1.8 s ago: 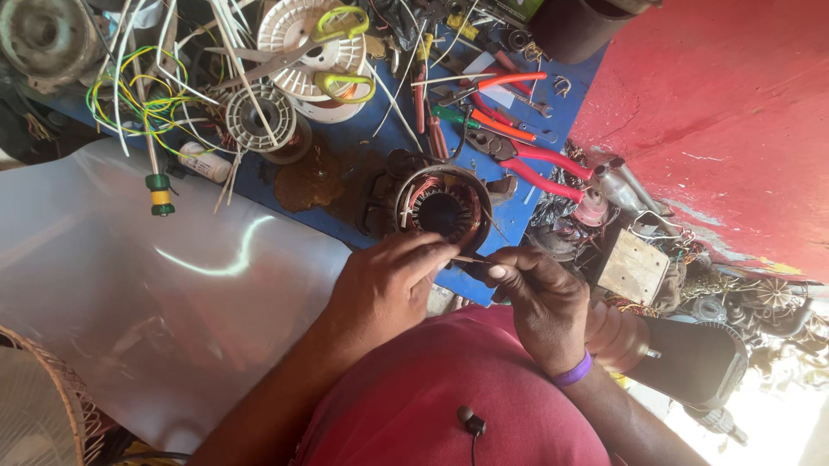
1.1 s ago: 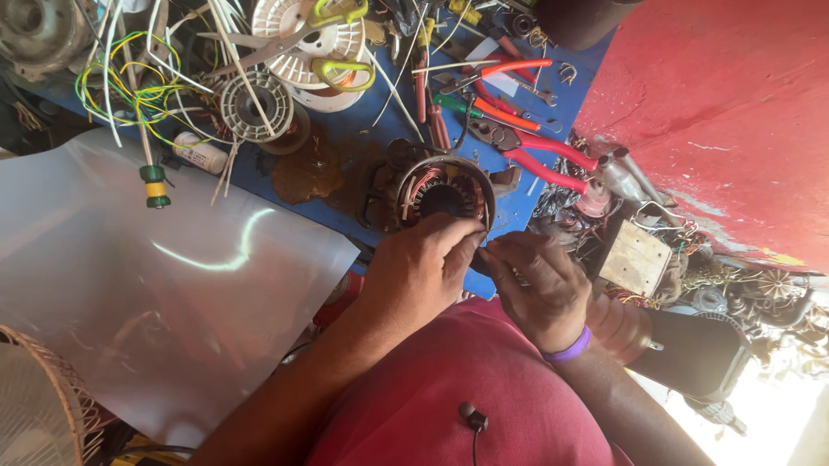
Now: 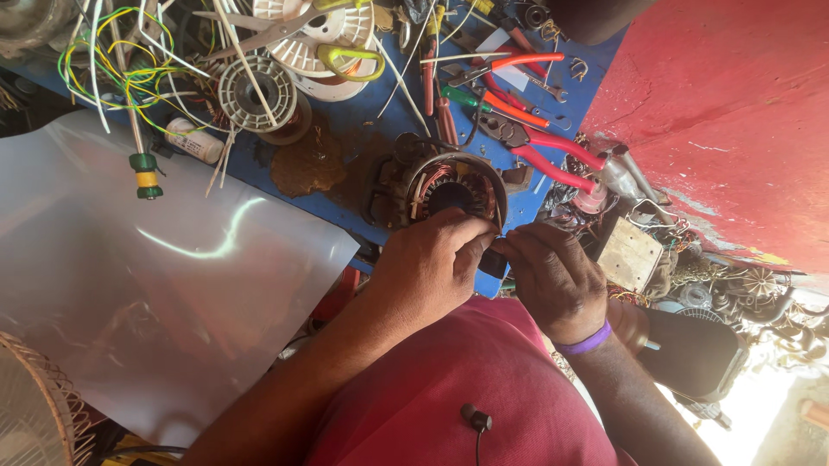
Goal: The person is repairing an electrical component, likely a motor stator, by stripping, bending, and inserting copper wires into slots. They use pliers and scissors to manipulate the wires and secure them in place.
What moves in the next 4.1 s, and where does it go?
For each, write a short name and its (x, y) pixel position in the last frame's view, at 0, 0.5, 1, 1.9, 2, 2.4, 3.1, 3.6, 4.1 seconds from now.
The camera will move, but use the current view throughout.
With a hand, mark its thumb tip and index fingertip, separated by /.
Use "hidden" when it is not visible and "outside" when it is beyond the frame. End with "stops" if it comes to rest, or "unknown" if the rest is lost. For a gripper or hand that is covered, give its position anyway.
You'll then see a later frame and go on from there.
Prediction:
right hand: (504, 248)/(509, 237) (519, 242)/(504, 246) (506, 257)/(515, 239) (522, 250)/(511, 245) (526, 251)/(525, 236) (518, 253)/(511, 249) (512, 271)/(537, 241) (510, 266)/(531, 237) (517, 262)/(521, 247)

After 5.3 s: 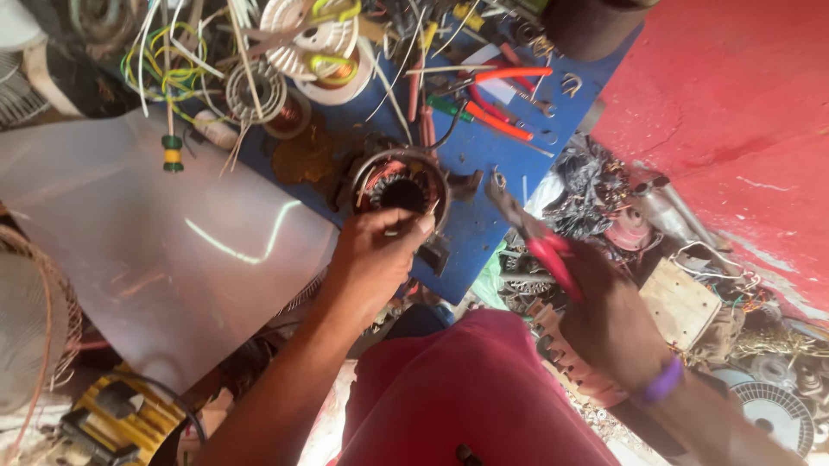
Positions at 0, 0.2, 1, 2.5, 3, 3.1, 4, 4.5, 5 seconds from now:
red-handled combination pliers: (534, 233) (519, 262) (503, 285) (514, 269) (505, 273) (496, 292) (511, 272) (514, 284) (504, 284)
left hand: (430, 221)/(432, 233) (435, 218)/(439, 232) (441, 214)/(445, 223) (434, 206)/(441, 220) (436, 215)/(443, 230) (443, 212)/(447, 217) (436, 213)/(440, 226) (433, 202)/(434, 211) (434, 206)/(435, 216)
right hand: (579, 298)/(552, 251) (572, 317)/(541, 270) (542, 341)/(543, 345) (548, 310)/(524, 272) (539, 320)/(525, 300) (538, 345)/(517, 326) (534, 313)/(526, 283) (546, 347)/(530, 304) (517, 323)/(520, 310)

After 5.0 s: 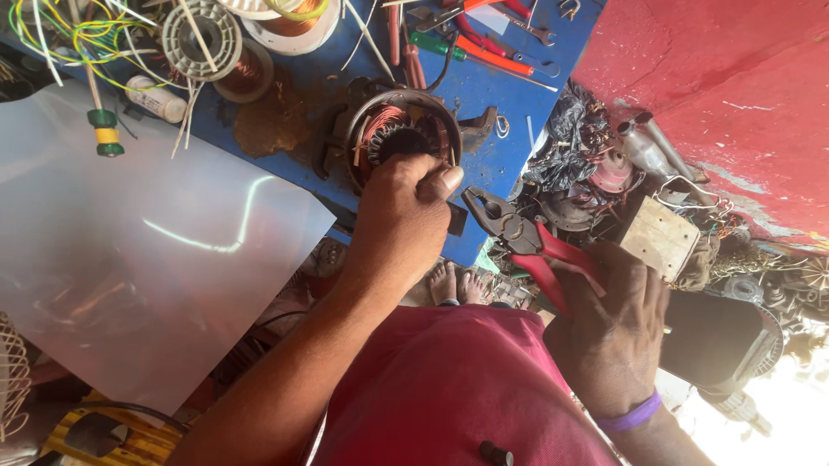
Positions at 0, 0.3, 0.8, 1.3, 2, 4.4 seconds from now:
red-handled combination pliers: (538, 250) (521, 277) (533, 256) (520, 275) (476, 236) (542, 256)
thin copper wire lead: (457, 179) (463, 189) (455, 186) (465, 188) (456, 153) hidden
right hand: (553, 290)/(557, 276) (561, 351)/(533, 310) (553, 288)/(551, 263) (578, 378)/(518, 346) (472, 352)/(432, 312) (558, 302)/(569, 257)

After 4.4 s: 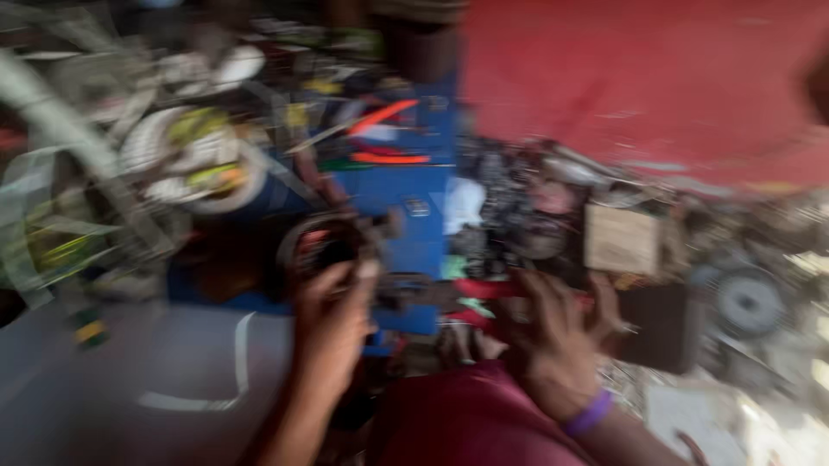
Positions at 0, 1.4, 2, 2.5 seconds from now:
red-handled combination pliers: (469, 298) (464, 299) (502, 285) (421, 210)
left hand: (371, 265)/(379, 274) (372, 277)/(385, 280) (382, 288)/(385, 282) (379, 290)/(373, 276)
right hand: (497, 332)/(490, 291) (508, 321)/(481, 298) (534, 321)/(499, 289) (465, 241)/(426, 202)

